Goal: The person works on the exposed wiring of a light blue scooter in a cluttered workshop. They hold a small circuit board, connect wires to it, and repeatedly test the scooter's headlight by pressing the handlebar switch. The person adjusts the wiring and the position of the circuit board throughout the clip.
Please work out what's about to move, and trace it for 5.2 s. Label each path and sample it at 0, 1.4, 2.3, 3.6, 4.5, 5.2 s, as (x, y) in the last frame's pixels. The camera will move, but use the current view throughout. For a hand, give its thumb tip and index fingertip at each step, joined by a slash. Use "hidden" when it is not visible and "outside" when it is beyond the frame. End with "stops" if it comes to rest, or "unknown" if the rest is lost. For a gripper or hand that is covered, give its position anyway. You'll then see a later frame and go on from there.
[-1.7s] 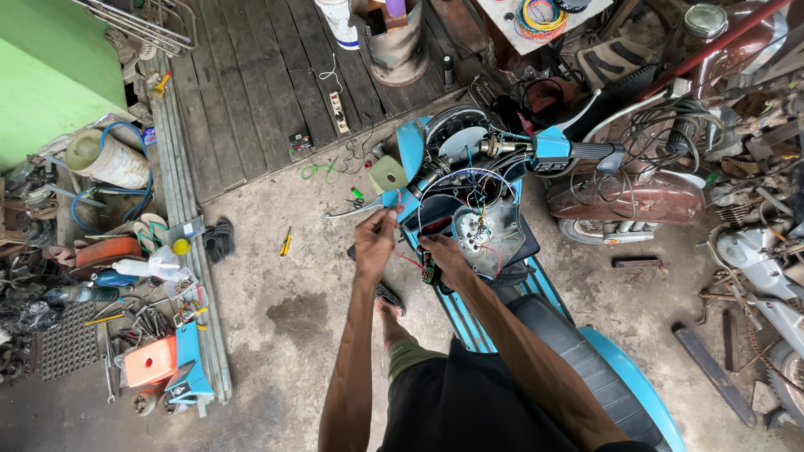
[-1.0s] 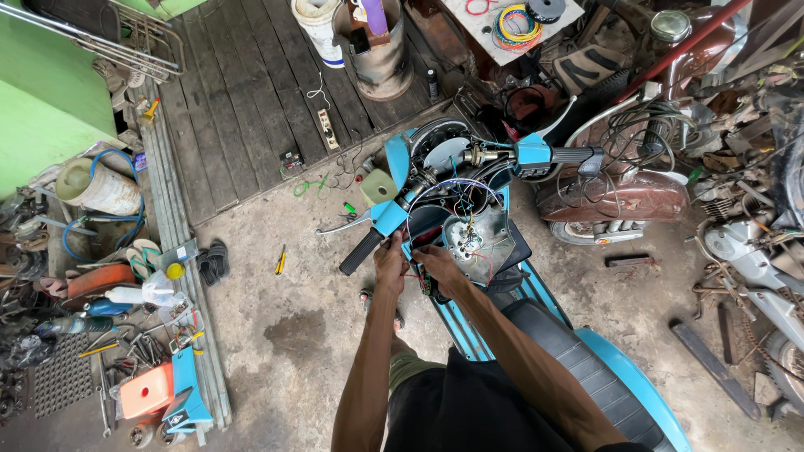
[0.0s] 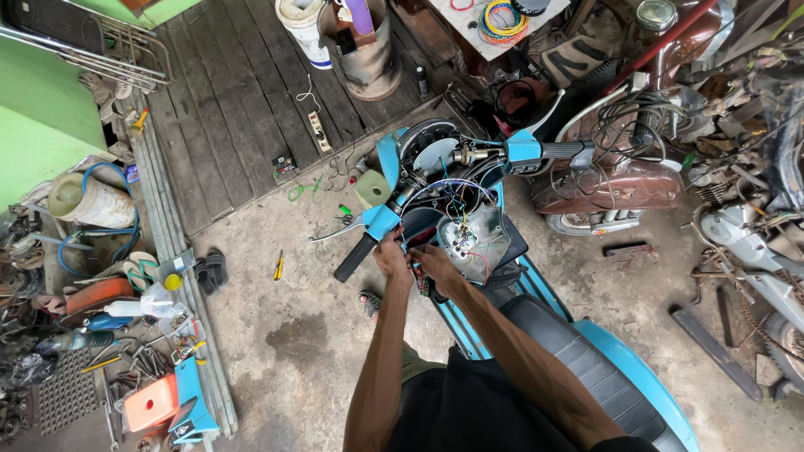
small black switch module with circuit board: (422, 280) (423, 278) (411, 246) (410, 261) (403, 252) (401, 261)
thin red wire: (412, 262) (413, 258) (408, 254) (401, 246) (406, 212) (395, 240)
left hand: (392, 234)/(396, 231) (396, 234)/(396, 232) (404, 217)/(398, 232) (400, 214)/(396, 209) (425, 170)/(423, 163) (404, 272)/(388, 255)
right hand: (406, 249)/(409, 255) (406, 246)/(407, 250) (410, 230)/(401, 221) (408, 238)/(411, 232) (391, 253)/(395, 236) (400, 234)/(399, 238)

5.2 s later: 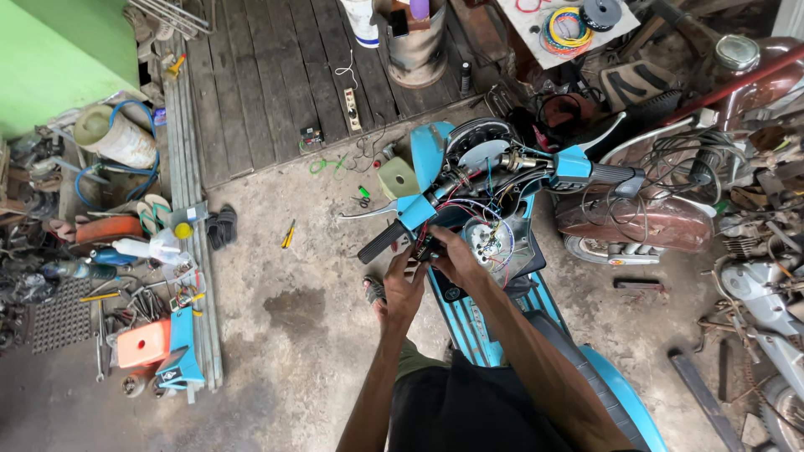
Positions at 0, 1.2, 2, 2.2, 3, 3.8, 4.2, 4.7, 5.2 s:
small black switch module with circuit board: (425, 251) (415, 249) (418, 241) (418, 240) (420, 241) (417, 242) (416, 243) (418, 239) (425, 233)
thin red wire: (423, 230) (424, 228) (435, 209) (435, 209) (435, 209) (435, 209) (435, 209) (435, 209) (443, 206)
left hand: (426, 262)/(413, 243) (422, 253)/(414, 240) (421, 248)/(414, 238) (423, 249)/(416, 241) (425, 246)/(418, 239) (423, 243)/(414, 239) stops
right hand: (429, 225)/(426, 229) (419, 238)/(424, 230) (429, 232)/(427, 226) (432, 239)/(427, 227) (424, 228)/(426, 226) (422, 229)/(426, 228) (420, 229)/(425, 228) (427, 222)/(432, 222) (441, 215)/(446, 217)

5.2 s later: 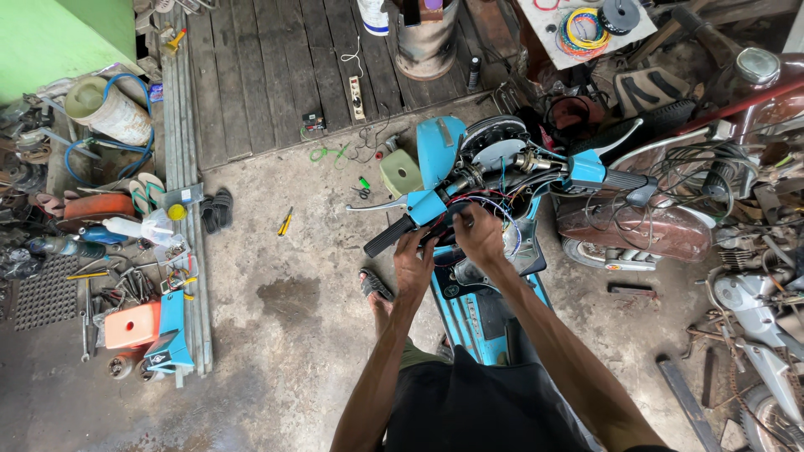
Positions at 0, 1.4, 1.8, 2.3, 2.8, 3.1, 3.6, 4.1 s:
left hand: (433, 237)/(427, 226) (435, 228)/(427, 224) (435, 227)/(426, 224) (432, 224)/(407, 235) (439, 230)/(420, 229) (440, 231)/(429, 224) stops
right hand: (453, 213)/(457, 216) (461, 201)/(463, 216) (442, 221)/(452, 225) (442, 217)/(453, 222) (447, 228)/(452, 223) (449, 229)/(451, 223) (449, 228)/(454, 224) (435, 226)/(443, 224)

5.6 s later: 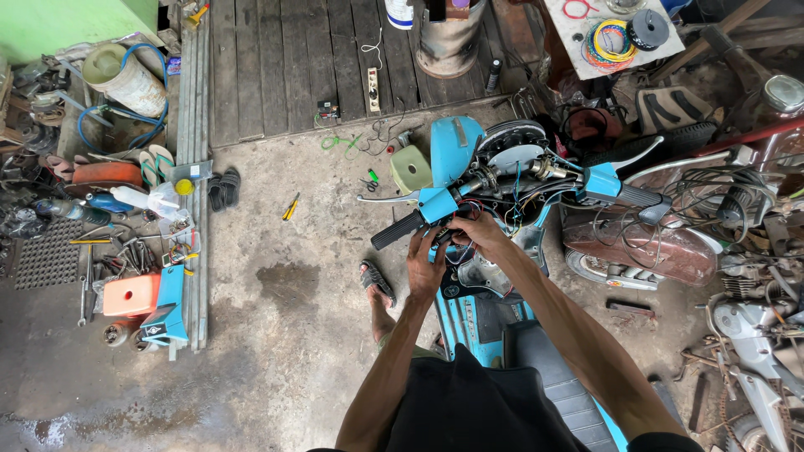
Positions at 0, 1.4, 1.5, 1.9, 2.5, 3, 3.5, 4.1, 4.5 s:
left hand: (447, 239)/(439, 226) (446, 238)/(439, 224) (446, 237)/(439, 224) (446, 237)/(440, 225) (448, 239)/(443, 226) (445, 237)/(439, 223) (450, 239)/(437, 223) (449, 231)/(419, 225) (445, 230)/(425, 223)

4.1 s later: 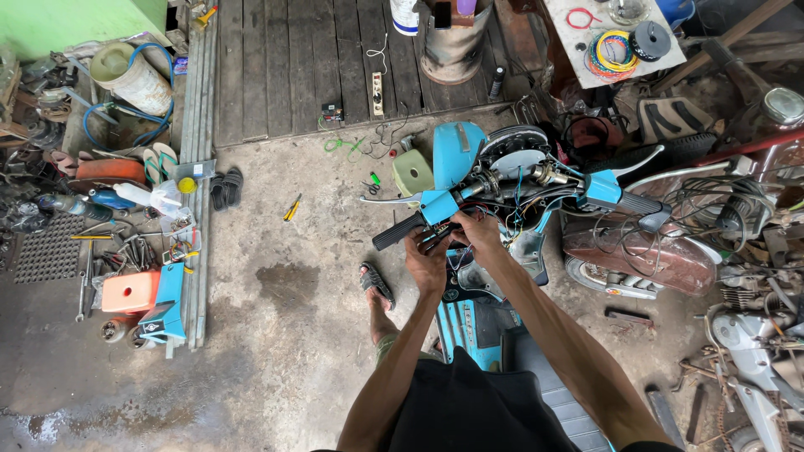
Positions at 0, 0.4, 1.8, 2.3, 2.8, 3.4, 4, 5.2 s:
left hand: (451, 235)/(421, 228) (447, 234)/(427, 226) (448, 235)/(415, 210) (448, 232)/(414, 211) (447, 231)/(416, 213) (447, 229)/(416, 212) (448, 229)/(416, 210) (455, 229)/(445, 226)

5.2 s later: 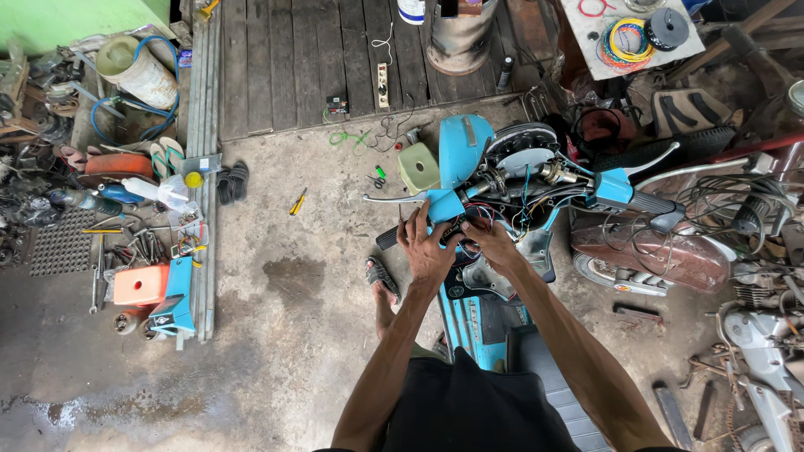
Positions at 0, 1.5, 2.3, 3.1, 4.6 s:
right hand: (463, 224)/(463, 223) (484, 204)/(492, 199) (469, 208)/(473, 201) (461, 219)/(462, 227) (473, 200)/(471, 205)

